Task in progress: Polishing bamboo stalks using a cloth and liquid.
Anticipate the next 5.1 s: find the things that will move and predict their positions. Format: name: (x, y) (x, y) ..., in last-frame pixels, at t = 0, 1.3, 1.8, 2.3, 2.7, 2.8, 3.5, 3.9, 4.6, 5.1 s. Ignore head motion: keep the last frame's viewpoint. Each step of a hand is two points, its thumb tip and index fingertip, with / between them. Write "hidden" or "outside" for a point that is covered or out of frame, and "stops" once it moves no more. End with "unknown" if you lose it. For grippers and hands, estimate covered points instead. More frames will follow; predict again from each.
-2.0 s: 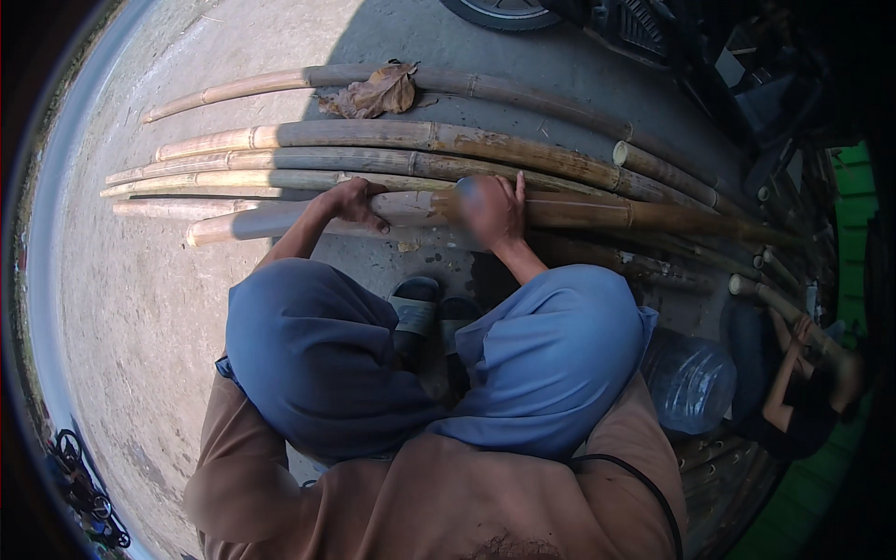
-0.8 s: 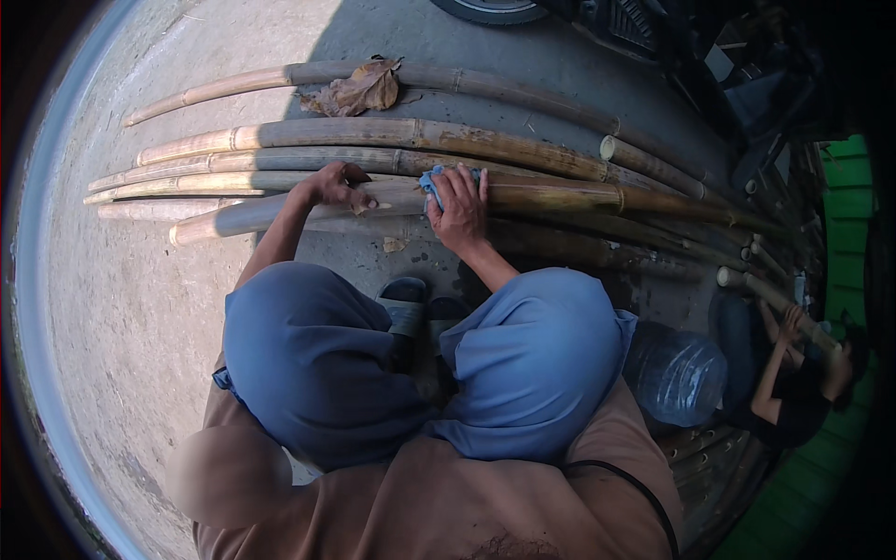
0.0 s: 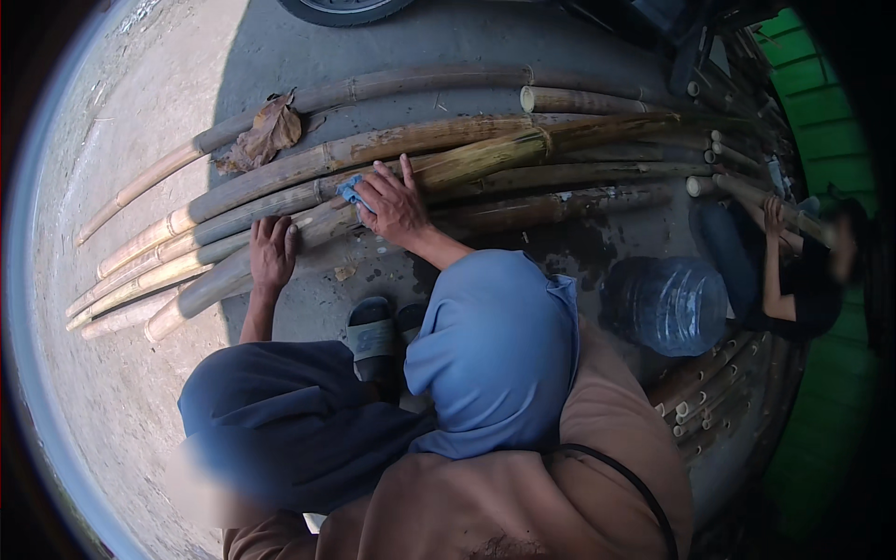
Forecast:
long yellow-brown bamboo pole: (451, 167) (476, 170) (467, 175) (462, 190) (492, 178) (485, 178) (487, 173) (473, 188) (520, 167) (510, 172)
blue cloth: (350, 190) (374, 194) (508, 145) (481, 161) (435, 184) (392, 196) (689, 309) (697, 303) (712, 293) (582, 183)
left hand: (300, 232)/(292, 216) (325, 260)/(312, 219) (324, 246)/(319, 214) (327, 244)/(325, 230) (342, 244)/(336, 217) (338, 252)/(331, 226) (286, 289)/(274, 242) (273, 301)/(262, 268) (341, 257)/(336, 216) (371, 244)/(364, 204)
right hand: (370, 203)/(368, 184) (386, 200)/(390, 186) (496, 156)/(502, 146) (476, 169)/(481, 158) (433, 196)/(437, 182) (404, 208)/(407, 191) (691, 314)/(698, 301) (637, 295)/(631, 293) (708, 303)/(708, 288) (586, 186)/(596, 159)

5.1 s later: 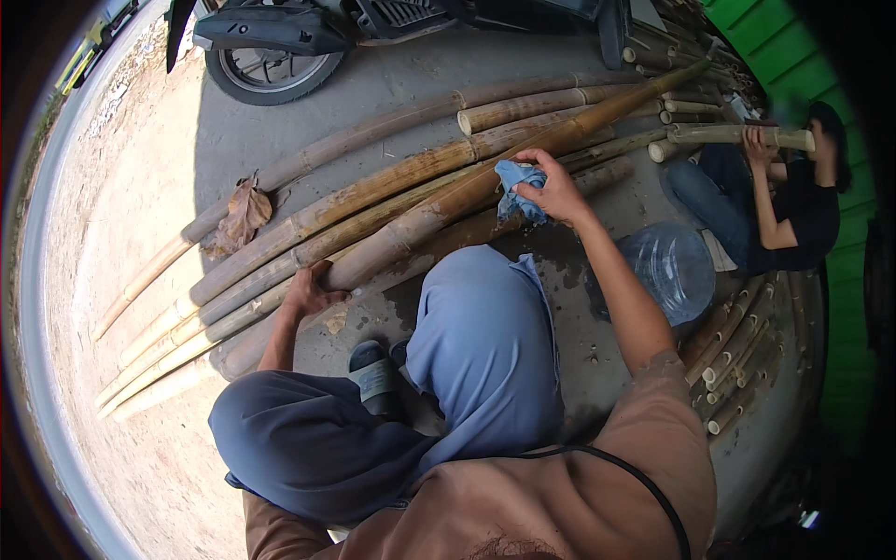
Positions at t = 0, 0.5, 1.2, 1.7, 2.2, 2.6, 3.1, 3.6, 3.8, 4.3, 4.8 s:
long yellow-brown bamboo pole: (455, 200) (444, 207) (449, 194) (481, 168) (484, 155) (453, 181) (444, 192) (439, 187) (455, 186) (457, 194) (443, 199)
blue cloth: (517, 189) (370, 237) (355, 240) (421, 185) (430, 181) (394, 214) (376, 229) (368, 230) (420, 194) (399, 219) (373, 244)
left hand: (348, 300)/(334, 266) (340, 304)/(326, 272) (337, 301)/(324, 264) (327, 309)/(321, 276) (321, 300)/(307, 265) (336, 304)/(322, 268) (335, 302)/(324, 271) (334, 300)/(315, 261) stops
right hand: (520, 190)/(524, 162) (379, 241)/(376, 224) (368, 257)/(357, 237) (417, 205)/(420, 185) (423, 198)/(430, 179) (402, 226)/(396, 206) (389, 238)/(382, 222) (382, 241)/(373, 223) (422, 194)/(419, 179) (404, 225)/(398, 207) (383, 254)/(373, 234)

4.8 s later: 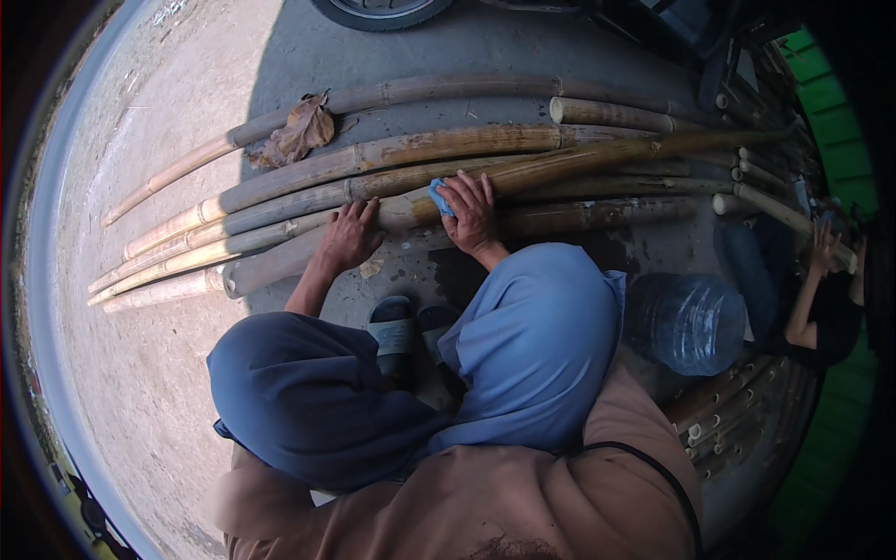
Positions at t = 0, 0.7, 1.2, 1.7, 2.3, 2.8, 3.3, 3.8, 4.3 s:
long yellow-brown bamboo pole: (525, 175) (537, 180) (539, 182) (552, 169) (560, 168) (544, 178) (537, 182) (546, 176) (493, 179)
blue cloth: (441, 196) (469, 186) (465, 191) (484, 175) (508, 178) (463, 191) (467, 204) (504, 198) (430, 201)
left hand: (379, 242)/(374, 198) (385, 240)/(377, 213) (392, 247)/(381, 216) (377, 254)/(373, 216) (382, 247)/(383, 216) (347, 274)/(347, 229) (278, 301)/(257, 280) (270, 274)/(263, 269) (272, 234)/(275, 234)
right hand: (448, 210)/(444, 186) (474, 201)/(470, 179) (476, 198)/(477, 178) (491, 189)/(493, 167) (496, 188)/(514, 166) (468, 226)/(462, 186) (468, 229)/(466, 200) (508, 217)/(514, 190) (432, 201)/(415, 178)

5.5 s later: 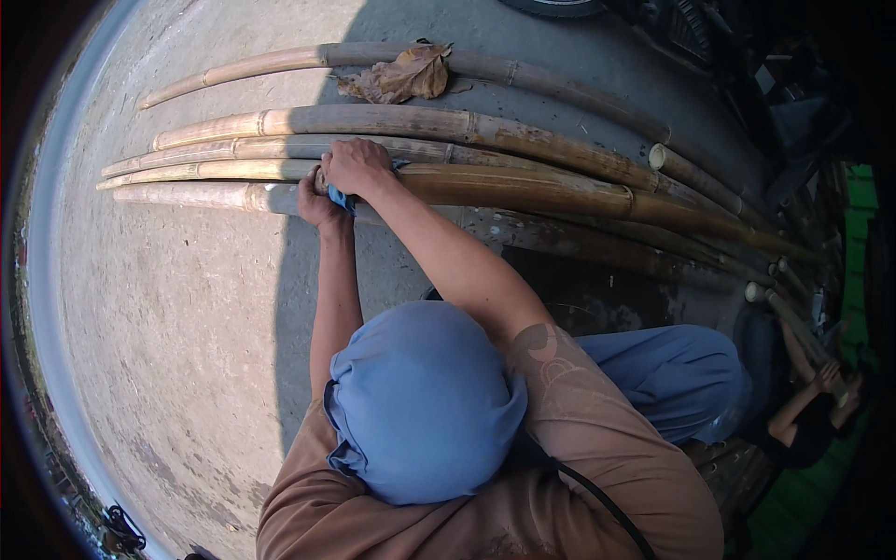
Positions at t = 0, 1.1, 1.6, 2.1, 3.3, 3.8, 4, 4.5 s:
long yellow-brown bamboo pole: (560, 193) (568, 190) (551, 193) (530, 186) (536, 192) (534, 203) (532, 204) (546, 199)
blue cloth: (339, 196) (562, 187) (348, 200) (430, 186) (558, 192) (353, 198) (513, 202) (603, 206)
left hand: (306, 174)/(316, 161) (309, 177)/(315, 168) (284, 190)/(291, 172) (291, 192)/(304, 176) (302, 188)/(312, 161) (288, 203)/(297, 178) (290, 208)/(296, 184) (284, 196)/(289, 175)
right hand: (330, 157)/(343, 159) (580, 165)/(585, 165) (331, 166)/(340, 160) (442, 151)/(451, 150) (560, 159)/(566, 158) (356, 216)/(351, 180) (509, 225)/(502, 183) (607, 236)/(597, 186)

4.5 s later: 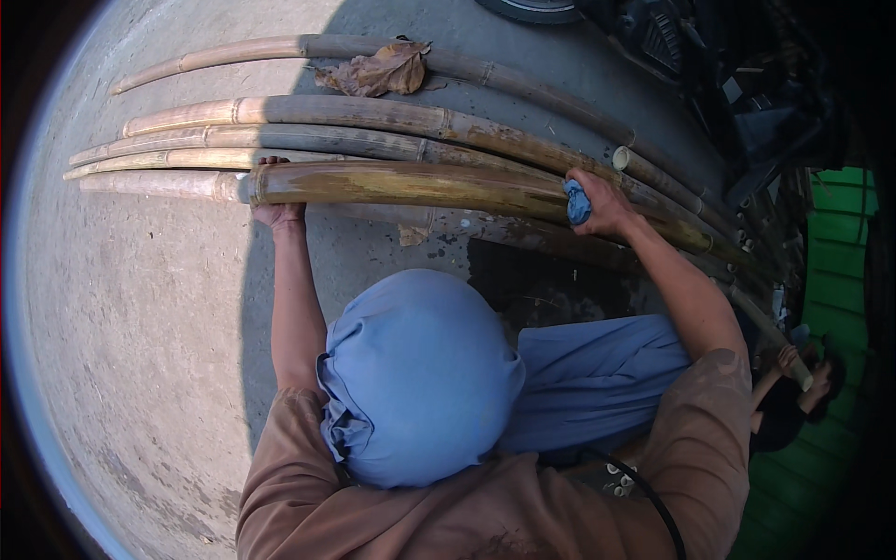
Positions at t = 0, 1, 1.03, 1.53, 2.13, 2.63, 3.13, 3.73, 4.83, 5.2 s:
long yellow-brown bamboo pole: (518, 195) (524, 189) (523, 188) (521, 197) (498, 180) (521, 167) (504, 174) (501, 165) (534, 176) hidden
blue cloth: (575, 202) (293, 177) (293, 172) (307, 179) (667, 234) (679, 377) hidden hidden hidden hidden
clear blue plastic water jug: hidden hidden hidden hidden (672, 379) (672, 379) (672, 379) (637, 367) (626, 370) (624, 363)
left hand: (255, 185)/(261, 163) (292, 159)/(305, 148) (286, 160)/(299, 148) (277, 169)/(293, 150) (257, 159)/(272, 146) (256, 142)/(265, 137) (250, 151)/(254, 146) (249, 144)/(252, 139) (265, 147)/(278, 140) unknown
right hand: (579, 231)/(570, 182) (287, 165)/(318, 141) (287, 164)/(315, 142) (296, 153)/(325, 152) (665, 216)/(673, 226) (682, 368)/(678, 365) (614, 368)/(608, 366) (568, 372)/(562, 367) (570, 355)/(571, 344) (570, 346)/(570, 333)

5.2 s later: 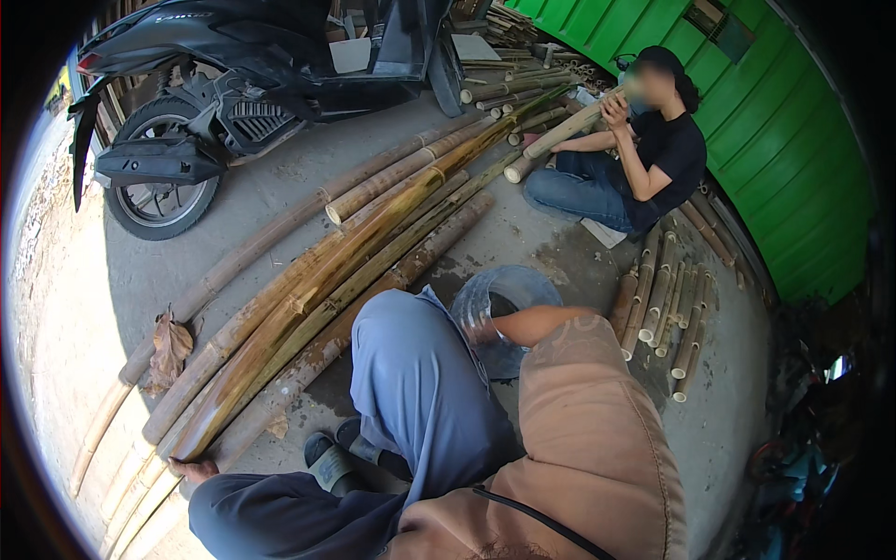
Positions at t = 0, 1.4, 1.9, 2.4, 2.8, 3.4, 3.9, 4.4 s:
long yellow-brown bamboo pole: hidden (297, 306) (299, 317) (293, 333) (283, 344) (285, 334) stops
steel wool scrubber: hidden (536, 231) (279, 288) (190, 444) (242, 357) (252, 334) (261, 314) hidden
right hand: (464, 352)/(457, 344) (554, 228)/(532, 221) (277, 307)/(270, 280) (193, 449)/(188, 432) (236, 364)/(240, 353) (172, 457)/(168, 444) (256, 319)/(259, 313) (216, 399)/(214, 392)

